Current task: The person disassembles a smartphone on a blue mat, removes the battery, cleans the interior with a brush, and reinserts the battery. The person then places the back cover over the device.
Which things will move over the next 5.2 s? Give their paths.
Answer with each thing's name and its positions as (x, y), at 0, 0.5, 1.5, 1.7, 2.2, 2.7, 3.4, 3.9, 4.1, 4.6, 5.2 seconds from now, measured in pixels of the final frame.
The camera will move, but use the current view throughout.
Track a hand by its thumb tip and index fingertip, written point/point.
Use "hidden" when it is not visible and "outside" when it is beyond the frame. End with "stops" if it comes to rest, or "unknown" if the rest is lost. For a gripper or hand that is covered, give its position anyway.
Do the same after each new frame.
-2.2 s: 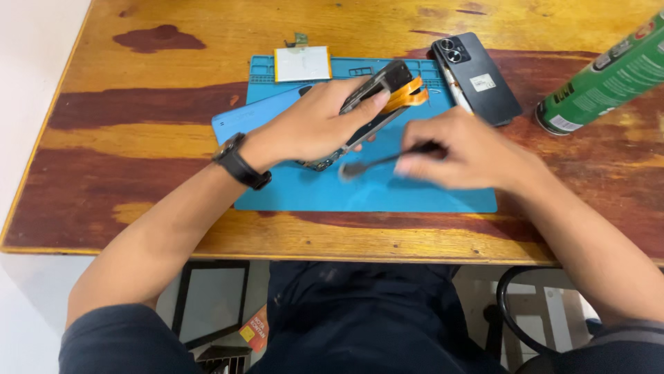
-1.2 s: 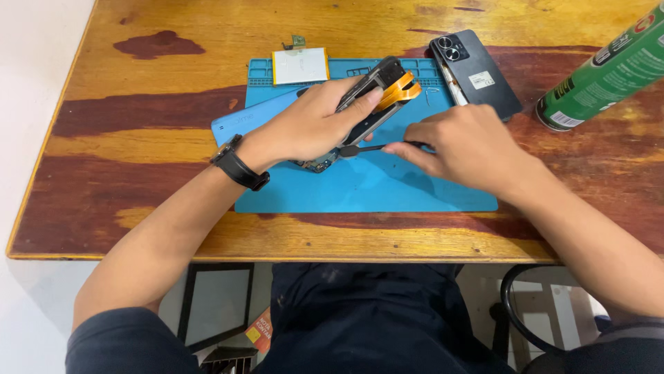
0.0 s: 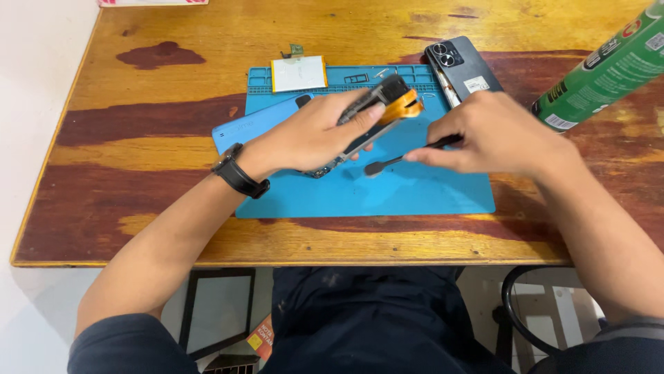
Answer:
opened smartphone body: (363, 125) (326, 90) (308, 83) (311, 85) stops
black cleaning brush: (413, 155) (423, 132) (368, 176) (400, 127) (407, 129) (433, 130) (454, 170) (459, 153) (475, 152) (466, 160) (394, 150)
left hand: (381, 113)/(389, 110) (335, 55)/(346, 83) (306, 39)/(331, 66) (311, 43)/(334, 73) stops
right hand: (419, 164)/(432, 148) (422, 139)/(435, 133) (371, 182)/(389, 183) (394, 131)/(406, 132) (397, 133)/(416, 134) (427, 127)/(442, 131) (457, 173)/(493, 175) (467, 158)/(495, 162) (474, 159)/(501, 157) (468, 168)/(494, 166) (393, 155)/(412, 161)

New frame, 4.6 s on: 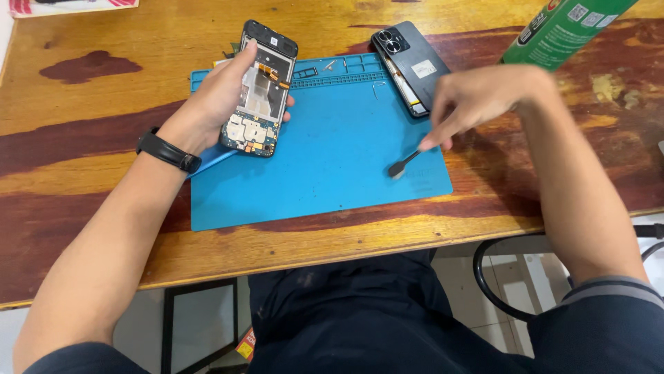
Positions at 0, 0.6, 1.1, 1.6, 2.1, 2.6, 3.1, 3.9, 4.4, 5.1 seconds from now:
opened smartphone body: (260, 89) (259, 91) (258, 90) (257, 85) (259, 93) (261, 91) (262, 92) (271, 92) (250, 79) (263, 88)
black cleaning brush: (422, 150) (352, 146) (322, 165) (324, 170) (329, 165) (320, 165) (318, 183) (357, 137) (365, 148) (351, 183)
left hand: (251, 40)/(284, 73) (252, 42)/(283, 76) (250, 42)/(283, 76) (246, 34)/(285, 75) (248, 39)/(285, 78) (248, 39)/(287, 76) (249, 41)/(287, 76) (240, 35)/(299, 65) (209, 21)/(276, 48) (232, 27)/(291, 62)
right hand: (425, 156)/(449, 152) (351, 150)/(371, 155) (331, 172)/(334, 172) (329, 177)/(337, 182) (328, 172)/(353, 176) (318, 170)/(341, 171) (320, 187)/(341, 186) (351, 142)/(367, 146) (359, 155)/(371, 157) (360, 185)/(376, 185)

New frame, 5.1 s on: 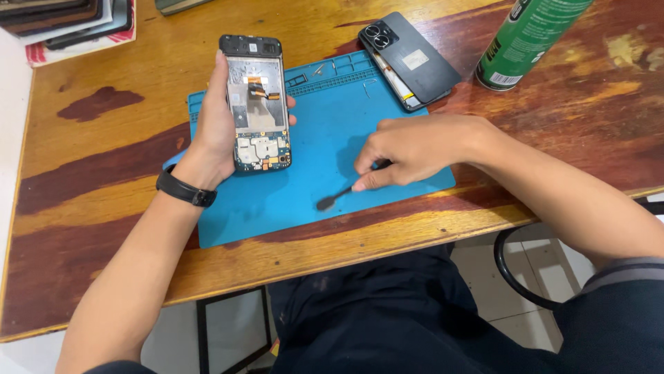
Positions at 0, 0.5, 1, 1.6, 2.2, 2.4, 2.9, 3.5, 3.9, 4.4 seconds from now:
opened smartphone body: (257, 104) (260, 104) (261, 107) (265, 108) (264, 107) (273, 114) (291, 130) (283, 143) (283, 168) (279, 159)
black cleaning brush: (356, 186) (369, 176) (382, 171) (399, 99) (402, 145) (408, 133) (399, 126) (407, 141) (407, 160) (390, 157)
left hand: (218, 52)/(282, 73) (223, 53)/(285, 74) (225, 55)/(286, 79) (229, 58)/(290, 82) (227, 55)/(290, 81) (237, 62)/(301, 85) (264, 78)/(321, 108) (273, 83)/(318, 124) (295, 113)/(319, 162) (282, 105)/(310, 154)
right hand: (364, 187)/(382, 185) (373, 183)/(396, 177) (387, 175)/(424, 162) (401, 96)/(430, 106) (411, 150)/(429, 154) (412, 138)/(437, 141) (405, 130)/(426, 134) (413, 150)/(439, 147) (415, 163)/(437, 159) (393, 161)/(417, 155)

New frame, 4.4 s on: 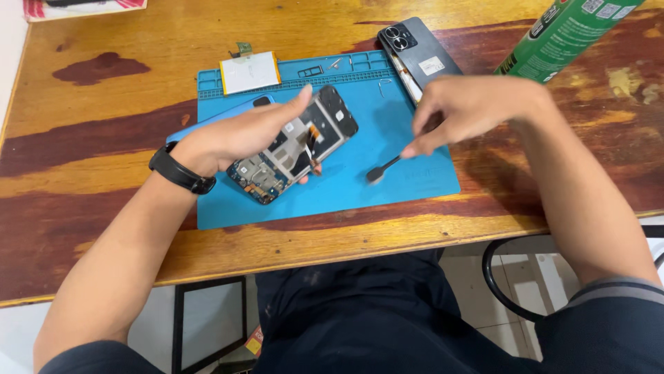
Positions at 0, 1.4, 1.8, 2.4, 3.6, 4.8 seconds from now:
opened smartphone body: (294, 145) (246, 75) (246, 79) (243, 77) (317, 156) (326, 160)
black cleaning brush: (403, 156) (335, 178) (339, 171) (336, 140) (365, 62) (403, 18)
light blue phone back cover: (220, 123) (220, 123) (220, 123) (220, 123) (220, 123) (226, 141)
left hand: (306, 91)/(323, 145) (204, 14)/(271, 50) (212, 17)/(276, 53) (202, 12)/(271, 50) (319, 126)/(335, 119) (254, 153)/(238, 102)
right hand: (406, 160)/(428, 157) (342, 181)/(330, 180) (348, 174)/(334, 173) (351, 148)/(330, 142) (379, 71)/(362, 69) (413, 29)/(413, 20)

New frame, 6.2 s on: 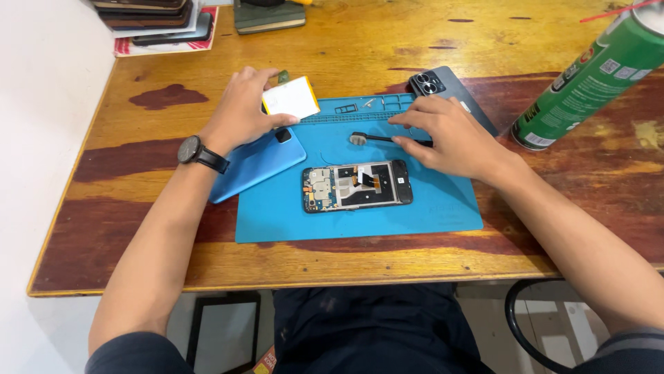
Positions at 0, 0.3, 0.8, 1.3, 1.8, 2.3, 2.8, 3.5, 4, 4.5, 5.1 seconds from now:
white phone battery with yellow edges: (292, 100) (300, 86) (376, 146) (381, 148) (371, 173) (367, 179) (367, 184) stops
left hand: (294, 120)/(277, 71) (301, 94)/(294, 79) (380, 162)/(376, 137) (337, 213)/(330, 184) (330, 214)/(331, 182) (328, 215)/(332, 181) (324, 206)/(323, 180) (335, 192)/(325, 170) (338, 203)/(327, 173) (330, 207)/(323, 174) (328, 217)/(323, 173)
right hand: (398, 144)/(395, 124) (404, 139)/(397, 121) (394, 158)/(383, 104) (381, 174)/(373, 112) (363, 204)/(353, 146) (358, 215)/(348, 155) (358, 207)/(348, 163) (361, 208)/(346, 172) (357, 214)/(343, 193) (356, 215)/(341, 198) (351, 233)/(340, 196)

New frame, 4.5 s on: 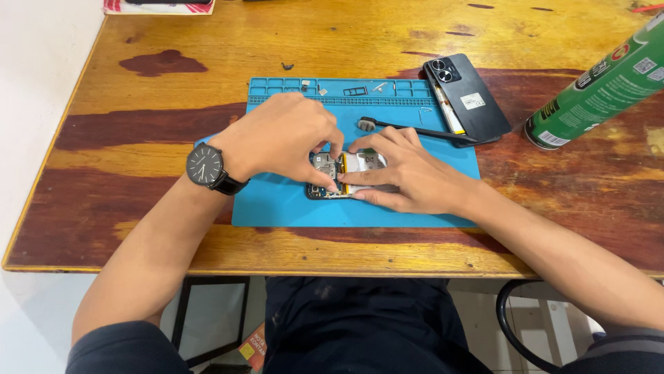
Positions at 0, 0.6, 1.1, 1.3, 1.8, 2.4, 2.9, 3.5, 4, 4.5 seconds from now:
left hand: (330, 193)/(325, 158) (329, 204)/(325, 157) (329, 205)/(327, 156) (329, 206)/(327, 156) (329, 205)/(328, 155) (329, 202)/(327, 153) (329, 205)/(328, 152) (329, 205)/(326, 155) (329, 191)/(330, 141) (327, 187)/(326, 140)
right hand: (358, 203)/(342, 185) (351, 222)/(342, 182) (350, 225)/(342, 183) (352, 225)/(341, 182) (356, 227)/(345, 181) (353, 220)/(339, 175) (356, 210)/(347, 173) (356, 217)/(345, 180) (357, 217)/(343, 182) (357, 206)/(341, 181)

